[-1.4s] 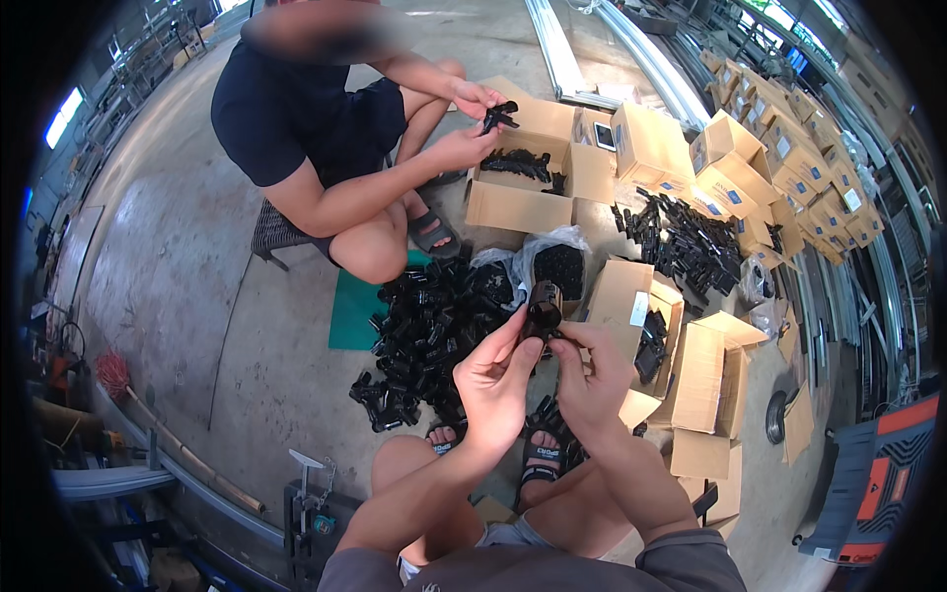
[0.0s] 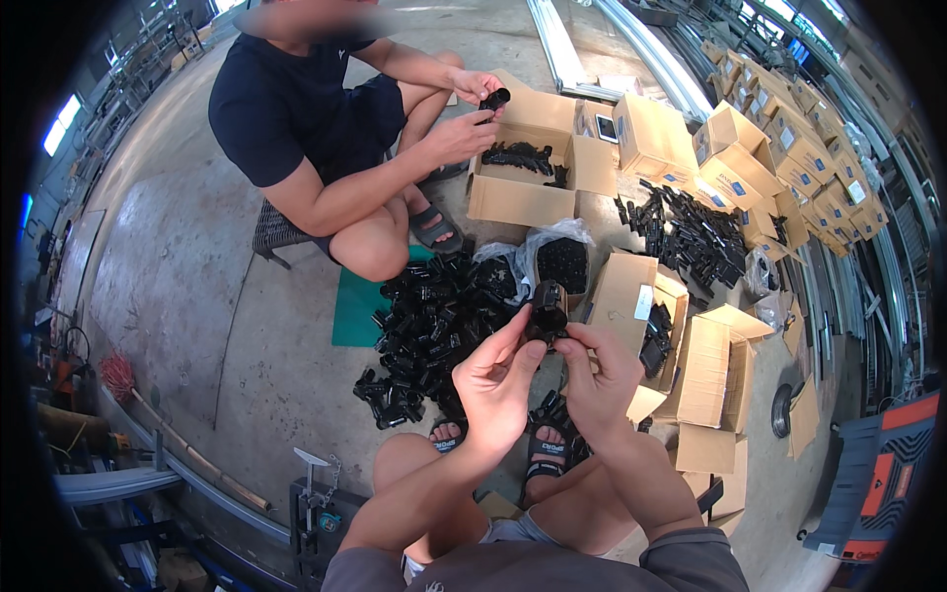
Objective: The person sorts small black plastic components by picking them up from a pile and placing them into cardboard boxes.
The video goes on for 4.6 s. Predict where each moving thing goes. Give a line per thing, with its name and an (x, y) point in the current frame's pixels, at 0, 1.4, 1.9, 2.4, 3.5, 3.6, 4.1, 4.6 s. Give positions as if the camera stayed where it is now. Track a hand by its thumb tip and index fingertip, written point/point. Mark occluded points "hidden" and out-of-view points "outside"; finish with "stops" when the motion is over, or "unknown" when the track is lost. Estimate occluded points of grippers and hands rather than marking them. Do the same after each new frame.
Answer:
black metal pipe joint clamp: (549, 314) (532, 308) (541, 320) (527, 315) (538, 314) stops
right hand: (565, 339)/(566, 326) (551, 336)/(555, 322) (554, 338)/(561, 329) (546, 336)/(555, 342) (554, 338)/(558, 338) (548, 340)/(556, 335) (545, 347)/(553, 344) (568, 338)/(569, 340)

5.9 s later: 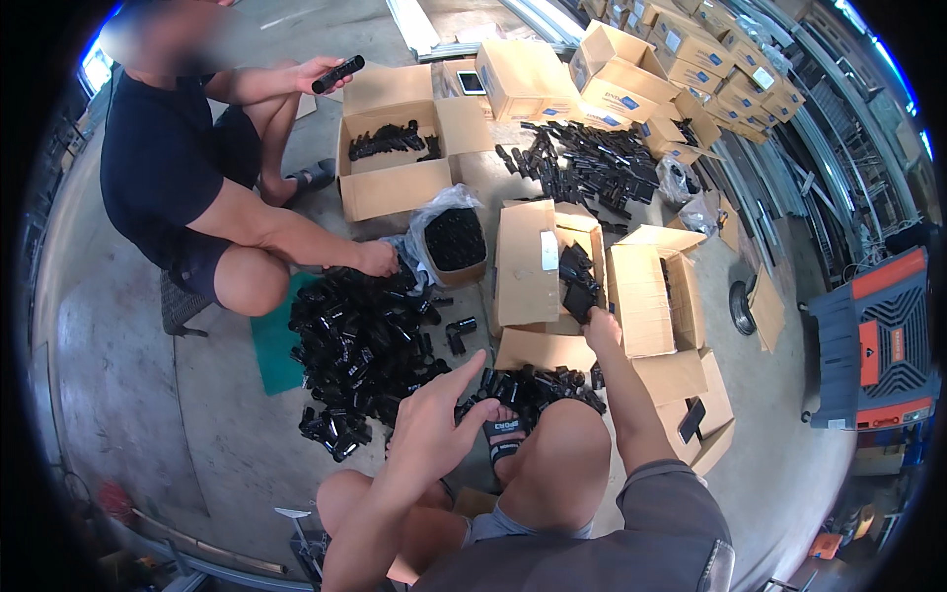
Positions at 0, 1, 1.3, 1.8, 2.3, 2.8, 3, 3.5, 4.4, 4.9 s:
black metal pipe joint clamp: hidden hidden (571, 305) (549, 317) (404, 336) (421, 338) (454, 333) (448, 336) (436, 355) (430, 366)
left hand: (489, 406)/(477, 354) (493, 408)/(488, 358) (496, 407)/(488, 360) (506, 392)/(487, 331) (436, 364)/(421, 339) (422, 355)/(405, 321) (458, 352)/(423, 304) (474, 367)/(438, 308) (475, 381)/(450, 322) (458, 381)/(429, 335)
right hand: (584, 325)/(592, 316) (577, 325)/(580, 320) (577, 319)/(580, 315) (562, 326)/(572, 326) (415, 342)/(415, 317) (432, 320)/(420, 309) (465, 309)/(456, 298) (459, 313)/(448, 292) (465, 307)/(456, 308) (503, 279)/(498, 265)

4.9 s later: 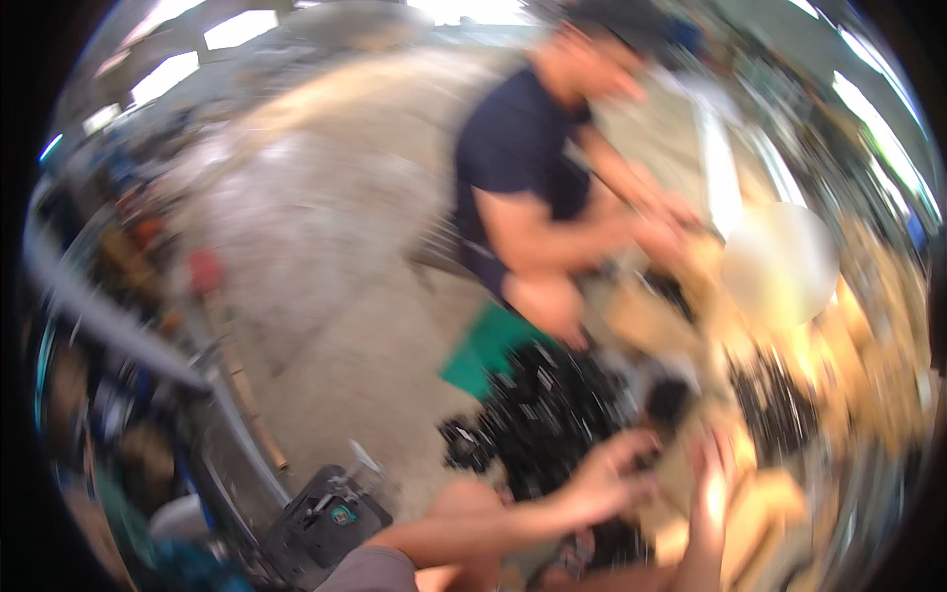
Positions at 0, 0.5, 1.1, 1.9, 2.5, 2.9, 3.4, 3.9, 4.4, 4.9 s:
black metal pipe joint clamp: (642, 459) (652, 520) (633, 490) (658, 445) (650, 449) (660, 451) (655, 448) (644, 436) stops
left hand: (654, 480)/(657, 439) (652, 536)/(666, 503) (629, 507)/(636, 467) (659, 464)/(663, 415) (647, 466)/(656, 414) (653, 474)/(664, 419) (651, 471)/(661, 421) (645, 456)/(646, 408) (648, 450)/(631, 397) (633, 444)/(645, 430)
right hand: (707, 435)/(704, 423) (655, 401)/(658, 399) (633, 389)/(635, 383) (680, 447)/(682, 437) (680, 457)/(688, 445) (676, 464)/(684, 457) (665, 464)/(672, 459) (647, 466)/(660, 449) stops

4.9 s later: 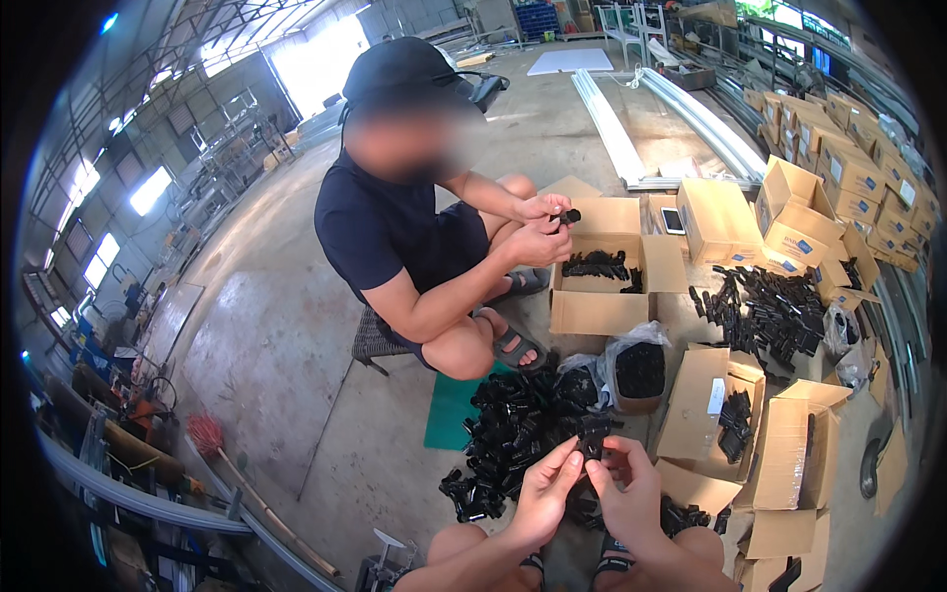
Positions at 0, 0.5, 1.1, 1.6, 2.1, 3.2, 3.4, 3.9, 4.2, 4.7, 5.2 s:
black metal pipe joint clamp: (592, 441) (610, 453) (608, 458) (610, 456) (600, 458) (518, 407) (522, 413) (558, 416) (569, 419) (554, 409) (607, 400)
left hand: (576, 455)/(592, 436) (595, 471)/(598, 444) (590, 470)/(596, 448) (592, 475)/(596, 448) (587, 483)/(587, 454) (506, 423)/(517, 414) (509, 426)/(517, 413) (551, 434)/(551, 412) (559, 440)/(562, 420) (561, 436)/(561, 415) (600, 432)/(597, 407)
right hand: (595, 465)/(606, 444) (622, 446)/(620, 436) (619, 456)/(618, 447) (619, 454)/(618, 443) (623, 456)/(618, 443) (588, 395)/(589, 390) (575, 395)/(573, 392) (582, 433)/(582, 416) (591, 437)/(592, 420) (585, 431)/(586, 416) (632, 425)/(636, 407)

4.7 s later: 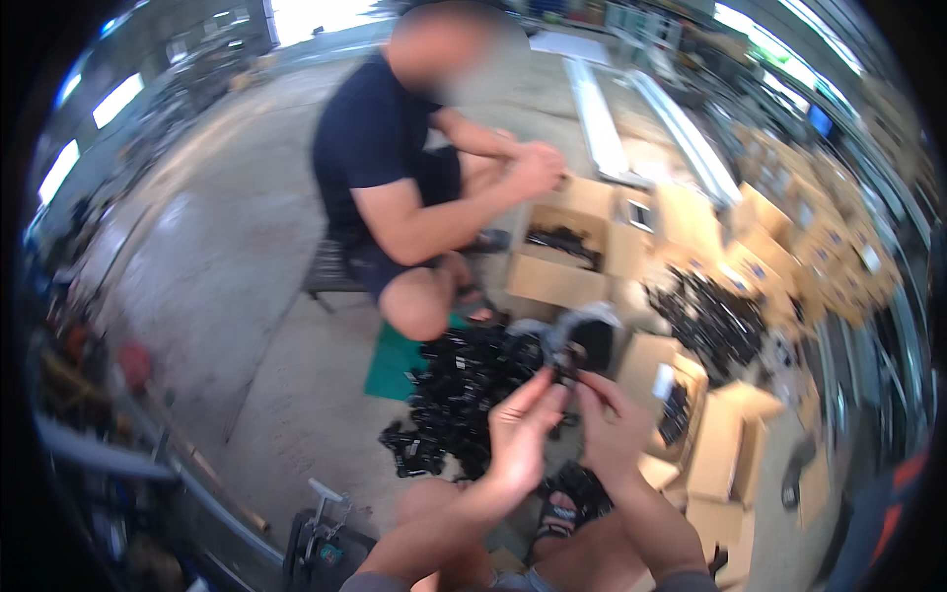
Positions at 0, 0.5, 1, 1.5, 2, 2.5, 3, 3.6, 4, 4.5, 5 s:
black metal pipe joint clamp: (565, 366) (613, 367) (609, 373) (607, 381) (604, 383) (596, 385) (586, 379) (585, 380) (578, 377) (595, 390) (615, 433)
left hand: (567, 394)/(568, 373) (605, 397)/(600, 372) (600, 402)/(594, 374) (594, 404)/(589, 377) (591, 407)/(587, 381) (584, 407)/(580, 381) (571, 398)/(570, 378) (570, 396)/(570, 376) (564, 392)/(565, 372) (588, 408)/(583, 385) (619, 449)/(616, 424)
right hand: (594, 392)/(595, 378) (631, 396)/(635, 380) (623, 394)/(622, 389) (611, 404)/(611, 407) (607, 404)/(607, 408) (600, 406)/(603, 400) (601, 399)/(605, 396) (600, 395)/(607, 391) (590, 400)/(596, 390) (611, 384)/(605, 372) (635, 413)/(624, 411)

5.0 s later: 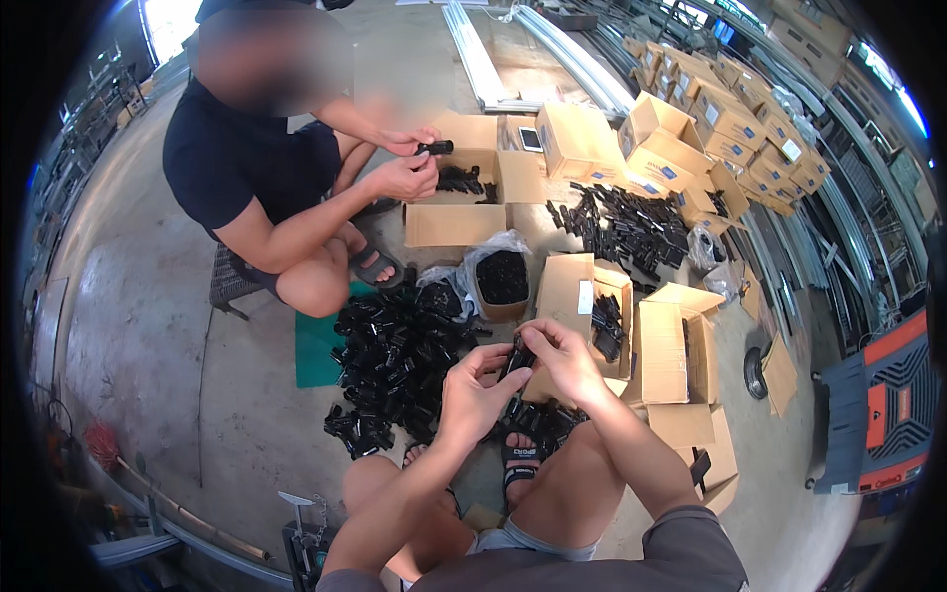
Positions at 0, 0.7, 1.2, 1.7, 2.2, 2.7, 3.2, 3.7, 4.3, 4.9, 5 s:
black metal pipe joint clamp: (516, 360) (542, 363) hidden hidden hidden hidden hidden hidden hidden hidden hidden
black metal pipe joint clamp: hidden hidden hidden (607, 350) (577, 367) (476, 338) (463, 340) (469, 342) (458, 344) stops
left hand: (526, 375)/(515, 350) (509, 382)/(493, 341) (508, 397)/(506, 366) (515, 392)/(512, 363) (547, 402)/(548, 357) (487, 355)/(482, 340) (462, 355)/(458, 343) (477, 363)/(469, 339) (468, 358)/(430, 310) (463, 358)/(433, 314) (467, 359)/(437, 314)
right hand: (529, 333)/(520, 333) (556, 345)/(552, 343) (607, 361)/(612, 361) (609, 368)/(614, 362) (589, 364)/(591, 363) (488, 348)/(487, 323) (480, 351)/(474, 325) (484, 355)/(482, 332) (478, 370)/(476, 340) stops

